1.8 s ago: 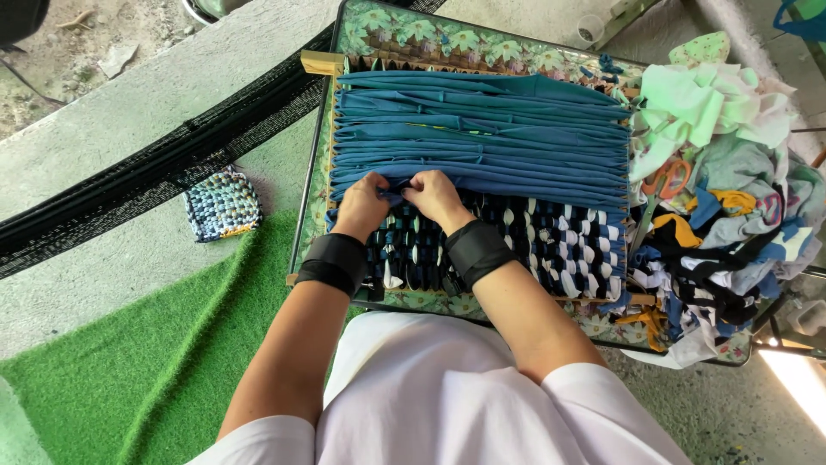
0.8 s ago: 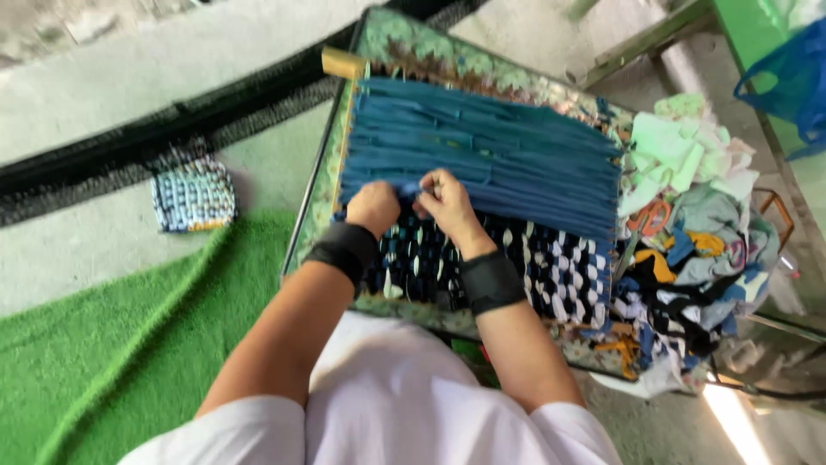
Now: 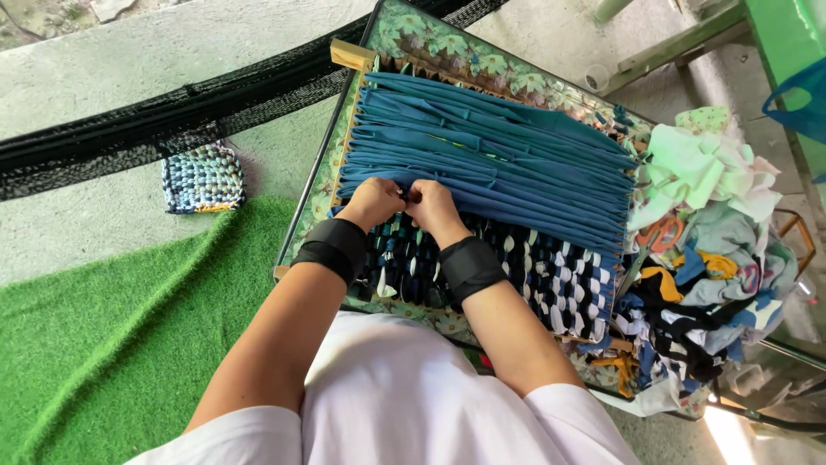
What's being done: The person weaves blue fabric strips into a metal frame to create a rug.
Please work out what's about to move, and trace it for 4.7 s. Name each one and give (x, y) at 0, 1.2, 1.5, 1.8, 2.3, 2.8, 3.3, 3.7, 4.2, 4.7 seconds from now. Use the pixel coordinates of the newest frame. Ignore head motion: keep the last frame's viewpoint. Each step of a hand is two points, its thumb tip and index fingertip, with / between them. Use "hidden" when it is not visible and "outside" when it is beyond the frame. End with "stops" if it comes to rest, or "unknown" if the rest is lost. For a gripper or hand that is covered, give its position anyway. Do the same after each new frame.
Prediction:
short blue fabric strip: (404, 198) (391, 187) (390, 191) (384, 193) (356, 192) (354, 193) (352, 197) (351, 197) (377, 188) (387, 193)
left hand: (400, 204)/(397, 201) (378, 188)/(375, 191) (375, 191)/(373, 192) (380, 189)/(377, 196) (331, 186)/(336, 180) (330, 192)/(337, 187) (324, 195)/(332, 188) (322, 197)/(332, 188) (365, 194)/(367, 185) (359, 193)/(360, 199)
right hand: (404, 206)/(410, 203) (399, 180)/(398, 171) (404, 192)/(390, 188) (396, 201)/(389, 196) (420, 188)/(410, 187) (408, 209)/(400, 196) (459, 207)/(446, 208) (457, 230)/(438, 207) (392, 205)/(391, 178) (388, 192)/(381, 186)

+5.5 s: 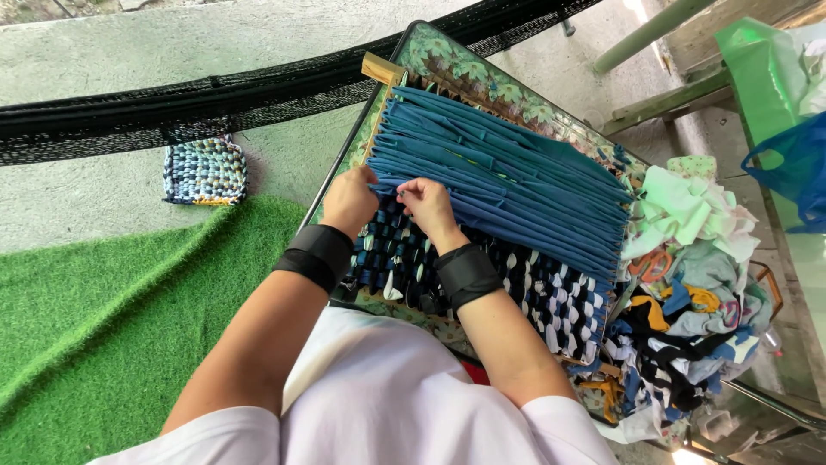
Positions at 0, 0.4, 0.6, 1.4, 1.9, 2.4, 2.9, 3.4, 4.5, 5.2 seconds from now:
short blue fabric strip: (385, 190) (382, 186) (388, 187) (373, 207) (371, 200) (370, 202) (367, 205) (367, 200) (366, 206) (368, 210)
left hand: (367, 191)/(373, 181) (370, 185)/(372, 181) (380, 197)/(364, 197) (370, 203)/(368, 208) (367, 204)/(362, 197) (365, 207)/(358, 199) (360, 213)/(354, 208) (362, 203)/(353, 206) (358, 207)/(353, 201) (360, 219)/(354, 213)
right hand: (403, 193)/(398, 191) (387, 195)/(386, 189) (396, 196)/(391, 190) (379, 204)/(374, 202) (376, 199)/(373, 203) (374, 205)/(374, 199) (376, 200)/(376, 197) (374, 200)/(377, 199) (378, 206)/(380, 199) (384, 207)/(381, 204)

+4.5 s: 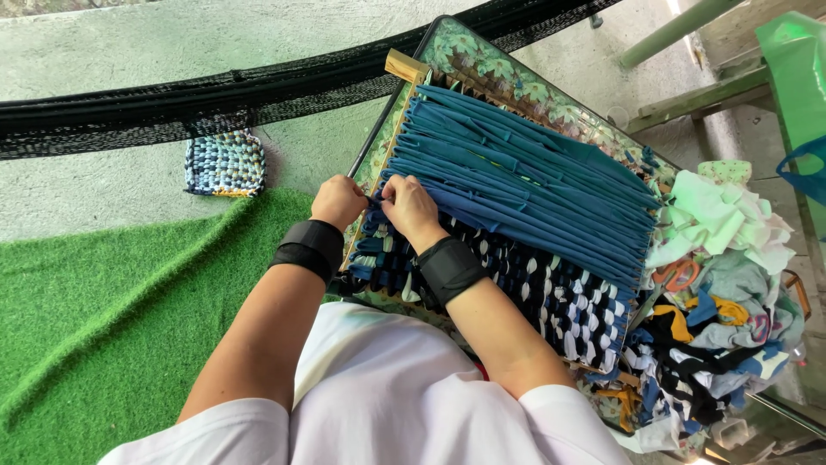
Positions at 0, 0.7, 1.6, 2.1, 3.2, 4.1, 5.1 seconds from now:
left hand: (365, 203)/(359, 196) (366, 215)/(361, 209) (361, 206)/(364, 203) (361, 188)/(359, 192) (433, 221)/(432, 205) (503, 244)/(498, 238) (539, 261)/(546, 249)
right hand: (385, 203)/(387, 196) (391, 204)/(388, 201) (408, 201)/(413, 188) (518, 280)/(524, 274) (540, 322)/(564, 291) stops

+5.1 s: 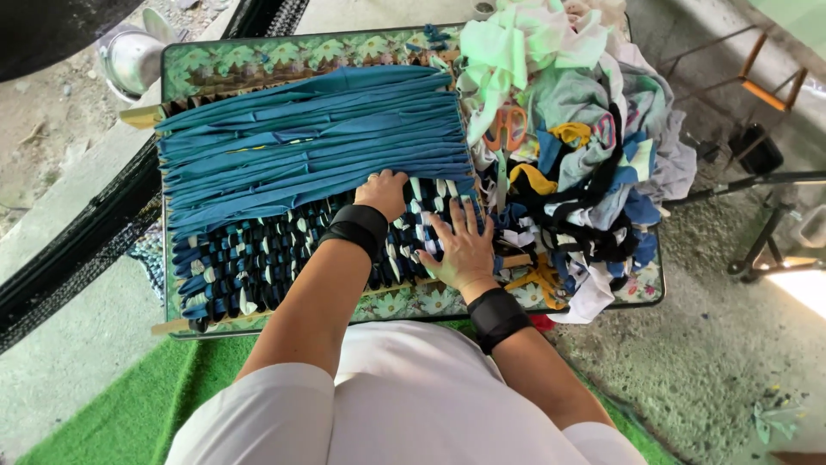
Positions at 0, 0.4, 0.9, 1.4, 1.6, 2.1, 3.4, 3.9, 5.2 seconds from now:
long blue fabric strip: (475, 209) (475, 209) (475, 209) (475, 209) (475, 209) (475, 209) (475, 209) (475, 209) (519, 147)
left hand: (397, 197)/(403, 181) (392, 198)/(393, 179) (396, 218)/(407, 201) (422, 205)/(424, 179) (430, 211)/(424, 190) (433, 215)/(435, 181) (314, 202)/(319, 202) (190, 230)/(198, 224) (344, 186)/(345, 178)
right hand: (420, 252)/(430, 212) (420, 252)/(431, 213) (422, 252)/(432, 215) (419, 250)/(432, 213) (418, 251)/(433, 213) (419, 251)/(433, 216) (429, 253)/(436, 217) (432, 249)/(437, 215) (596, 63)/(624, 39)

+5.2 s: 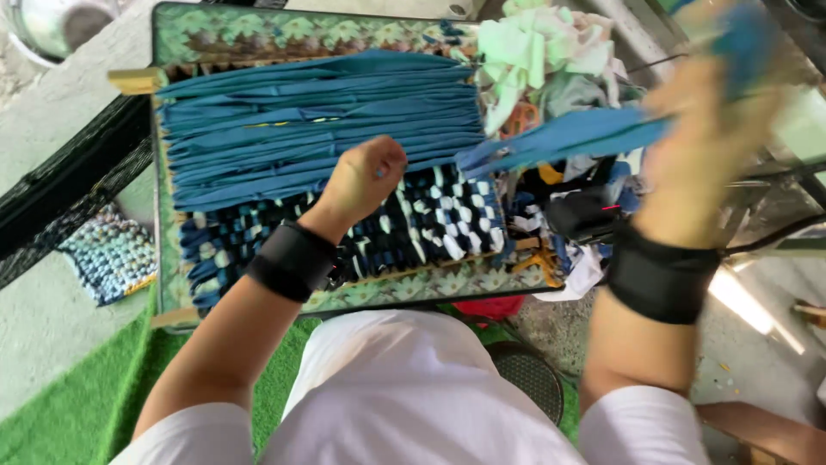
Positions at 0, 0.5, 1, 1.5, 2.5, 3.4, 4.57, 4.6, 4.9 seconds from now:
long blue fabric strip: (587, 133) (631, 137) (540, 147) (507, 170) (427, 178) (307, 196) (347, 139) (355, 137) (558, 128)
left hand: (400, 168)/(401, 160) (474, 174)/(481, 173) (470, 174)/(469, 175) (473, 172)/(471, 176) (375, 186)/(381, 183) (116, 242)/(117, 243) (237, 144)/(245, 132) (265, 134)/(278, 121) (486, 119)/(485, 93)
right hand: (711, 61)/(724, 45) (766, 45)/(729, 39) (535, 145)/(537, 134) (492, 168)/(494, 160) (482, 167)/(484, 166) (478, 160)/(475, 150) (416, 128)/(420, 77) (399, 134)/(403, 67) (604, 65)/(618, 15)

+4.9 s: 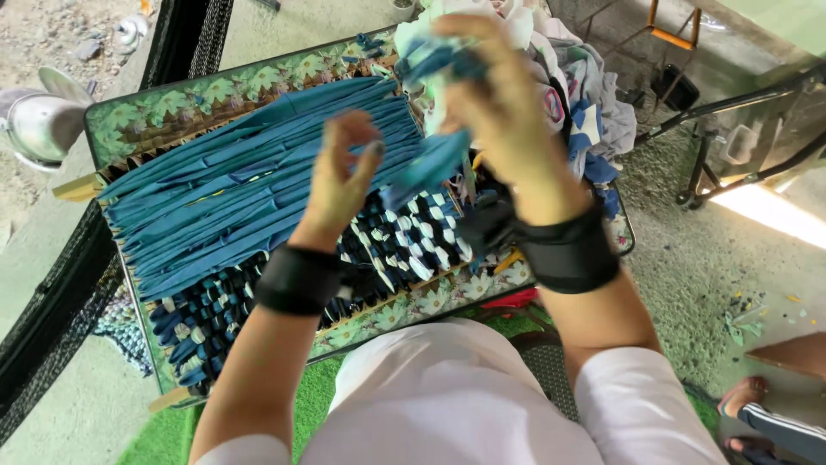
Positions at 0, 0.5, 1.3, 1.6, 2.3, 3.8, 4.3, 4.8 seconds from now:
long blue fabric strip: (436, 152) (643, 111) (476, 165) (473, 166) (329, 224) (274, 268) (272, 266) (334, 154)
left hand: (382, 149)/(371, 124) (413, 184)/(413, 187) (406, 180)/(410, 180) (416, 182)/(401, 169) (233, 276)/(221, 273) (123, 346)/(131, 339) (118, 339)/(128, 331) (315, 151)/(307, 120)
right hand: (448, 83)/(438, 30) outside (416, 173)/(416, 169) (408, 177)/(411, 167) (424, 171)/(431, 163) (416, 187)/(406, 175) (415, 191)/(411, 179) (336, 180)/(311, 96)

